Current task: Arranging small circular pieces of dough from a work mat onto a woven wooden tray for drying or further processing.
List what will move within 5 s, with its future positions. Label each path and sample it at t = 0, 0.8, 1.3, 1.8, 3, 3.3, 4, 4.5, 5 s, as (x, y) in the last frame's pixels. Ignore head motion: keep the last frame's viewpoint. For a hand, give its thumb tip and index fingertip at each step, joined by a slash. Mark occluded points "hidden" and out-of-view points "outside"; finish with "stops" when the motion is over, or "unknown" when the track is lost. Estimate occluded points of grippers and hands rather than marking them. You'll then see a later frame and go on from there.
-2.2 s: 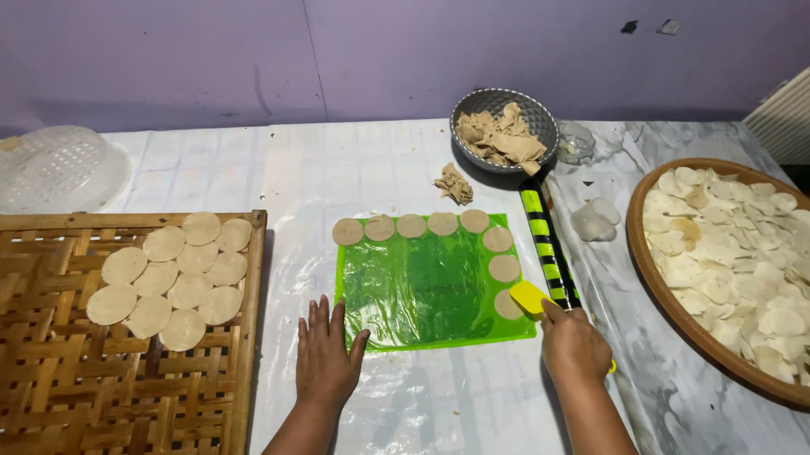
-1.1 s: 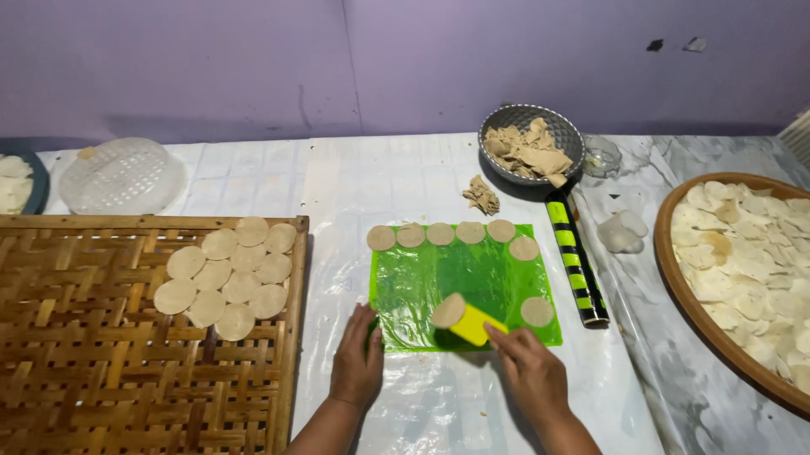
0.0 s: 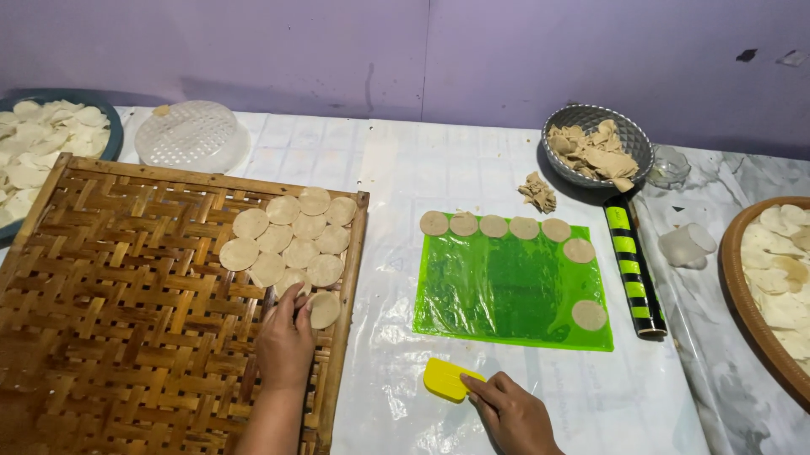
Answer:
yellow plastic spatula: (466, 385) (611, 371) (632, 369) (621, 347) (498, 360) (513, 351) (606, 292) (555, 282) (558, 313)
round dough piece: (589, 315) (589, 315) (589, 315) (590, 314) (253, 202) (239, 206) stops
round dough piece: (578, 250) (578, 250) (578, 250) (578, 250) (578, 250) (578, 250) (578, 250) (527, 251) (509, 270)
left hand: (306, 309)/(301, 285) (296, 296)/(289, 277) (385, 313)/(388, 296) (469, 327)/(473, 317) (238, 197)/(237, 193) (223, 200)/(220, 194) (435, 307)/(436, 289) (441, 274)/(466, 290) (433, 299)/(436, 290)
right hand: (474, 399)/(466, 384) (613, 389)/(614, 374) (634, 382)/(629, 367) (628, 368)/(624, 347) (508, 378)/(502, 360) (524, 370)/(517, 350) (610, 296)/(612, 297) (567, 304)/(556, 280) (561, 328)/(559, 314)

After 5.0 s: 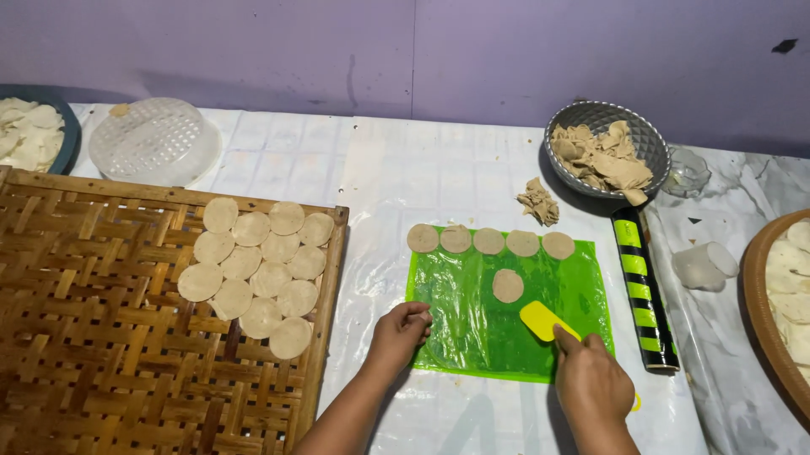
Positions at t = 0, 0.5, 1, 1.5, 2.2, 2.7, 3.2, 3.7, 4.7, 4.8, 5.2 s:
yellow plastic spatula: (559, 334) (526, 316) (519, 347) (522, 353) (583, 293) (592, 270) (591, 293) (551, 307) stops
round dough piece: (508, 286) (495, 290) (296, 266) (188, 240) (171, 233) stops
round dough piece: (558, 245) (558, 245) (558, 245) (558, 245) (558, 245) (558, 245) (558, 245) (545, 248) (402, 388) (394, 380) (230, 312)
left hand: (424, 320)/(429, 309) (486, 313)/(492, 287) (280, 270)/(286, 261) (174, 241)/(173, 234) (230, 236)/(200, 213) (341, 272)/(327, 243) (442, 323)/(446, 306) (445, 360)/(447, 344) (391, 376)/(392, 369) (382, 380)/(385, 370) (208, 301)/(208, 288)
right hand: (563, 351)/(561, 336) (531, 335)/(526, 317) (542, 362)/(534, 344) (544, 373)/(538, 354) (591, 307)/(580, 298) (590, 284)/(587, 275) (587, 307)/(608, 293) (557, 250)/(563, 257) (400, 378)/(397, 374) (393, 382)/(390, 374) (422, 373)/(414, 361)

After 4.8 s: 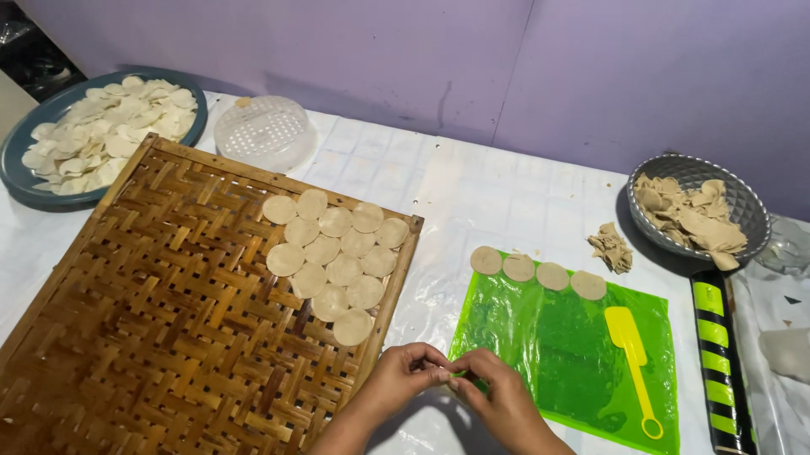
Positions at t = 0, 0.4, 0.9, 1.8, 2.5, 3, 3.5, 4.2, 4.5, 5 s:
yellow plastic spatula: (633, 359) (633, 359) (633, 359) (646, 336) (648, 318) (632, 308) (624, 342) (643, 347) stops
round dough piece: (453, 383) (320, 284) (270, 237) (262, 233) stops
left hand: (444, 379)/(447, 370) (306, 270)/(306, 258) (254, 225)/(248, 210) (322, 249)/(320, 232) (437, 331)/(444, 309) (475, 345)/(486, 332) (482, 349)/(489, 337) (578, 269)/(573, 269) (580, 273)/(573, 275) (586, 278)/(580, 279)
right hand: (453, 384)/(452, 375) (483, 382)/(475, 368) (539, 414)/(531, 403) (630, 359)/(628, 335) (635, 331)/(628, 322) (624, 334)/(614, 311) (616, 362)/(615, 343) (614, 378)/(619, 350) stops

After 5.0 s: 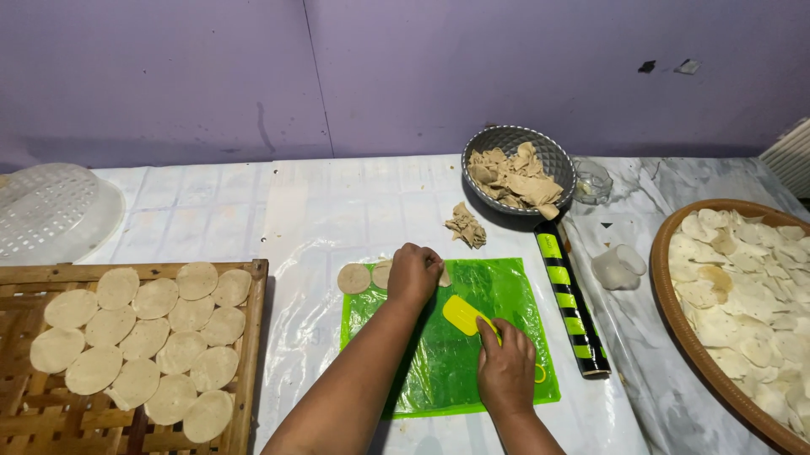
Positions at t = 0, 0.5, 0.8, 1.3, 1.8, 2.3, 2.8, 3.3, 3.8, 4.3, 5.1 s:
yellow plastic spatula: (481, 326) (471, 321) (468, 318) (466, 318) (463, 319) (463, 312) (440, 314) (450, 291) (440, 290) (378, 373) (413, 364)
round dough piece: (443, 274) (304, 350) (116, 401) (75, 406) (81, 402) (73, 415) stops
round dough piece: (414, 268) (414, 268) (414, 268) (414, 268) (414, 268) (414, 268) (414, 268) (414, 268) (411, 265) (326, 367) (49, 391)
left hand: (439, 265)/(435, 268) (295, 344)/(299, 337) (106, 401)/(102, 390) (47, 416)/(55, 403) (51, 423)/(52, 399) (202, 396)/(200, 369) (347, 427)/(352, 399) (347, 427)/(351, 399) (325, 398)/(328, 375) (318, 374)/(322, 364) (36, 398)/(29, 392)
right hand: (484, 347)/(481, 321) (478, 343)/(474, 320) (476, 342)/(472, 318) (475, 342)/(470, 319) (471, 341)/(466, 321) (469, 331)/(465, 299) (450, 328)/(443, 303) (451, 297)/(449, 291) (441, 305)/(430, 283) (394, 394)/(360, 371) (424, 383)/(402, 358)

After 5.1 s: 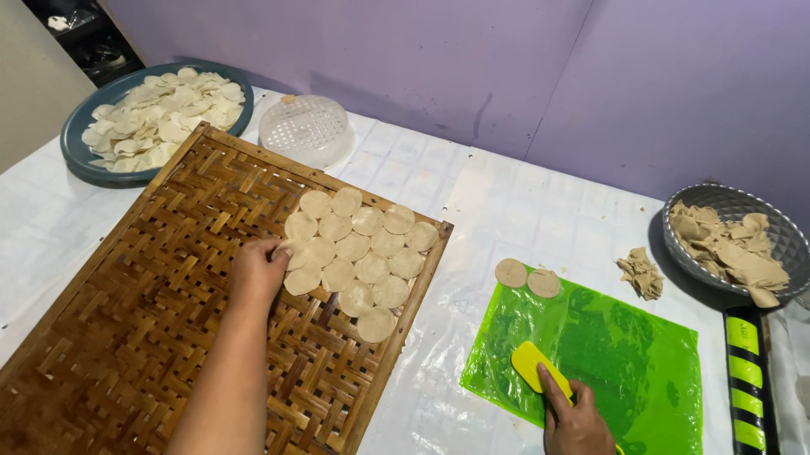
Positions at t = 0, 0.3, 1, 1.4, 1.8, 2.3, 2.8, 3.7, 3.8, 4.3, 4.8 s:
yellow plastic spatula: (549, 382) (547, 380) (581, 319) (581, 315) (523, 358) (534, 361) (537, 364) (549, 339) (548, 325) (540, 294) (491, 339)
round dough piece: (544, 283) (544, 283) (544, 283) (549, 281) (470, 337) (343, 265) (291, 207) (278, 203) stops
round dough piece: (510, 273) (510, 273) (510, 273) (510, 273) (510, 273) (510, 273) (510, 273) (510, 273) (510, 273) (509, 272) (446, 318)
left hand: (286, 255)/(281, 249) (278, 252)/(272, 249) (303, 248)/(286, 234) (405, 294)/(403, 272) (460, 308)/(476, 309) (336, 259)/(338, 251) (282, 200)/(283, 196) (248, 177)/(228, 181) (247, 178)/(228, 174) (383, 234)/(383, 217) (435, 311)/(440, 307)
right hand: (552, 405)/(541, 370) (549, 402)/(539, 369) (577, 319)/(580, 319) (579, 334)/(571, 307) (532, 379)/(502, 351) (535, 386)/(525, 351) (536, 384)/(527, 354) (557, 362)/(540, 328) (554, 342)/(536, 320) (540, 309)/(528, 287) (494, 362)/(472, 328)

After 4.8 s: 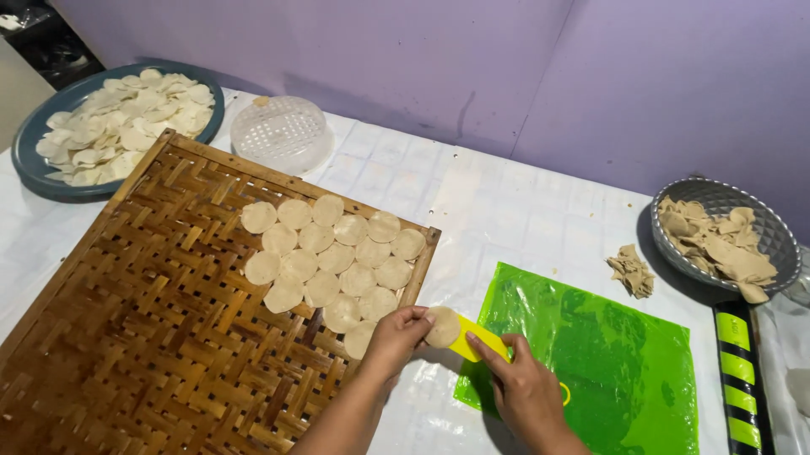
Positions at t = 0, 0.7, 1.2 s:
yellow plastic spatula: (487, 348) (529, 386) (656, 392)
round dough piece: (440, 327) (259, 245) (254, 237)
left hand: (429, 322)/(434, 317) (242, 243)/(244, 238) (256, 235)/(238, 219)
right hand: (492, 372)/(468, 338) (537, 407)/(519, 375) (655, 414)/(671, 382)

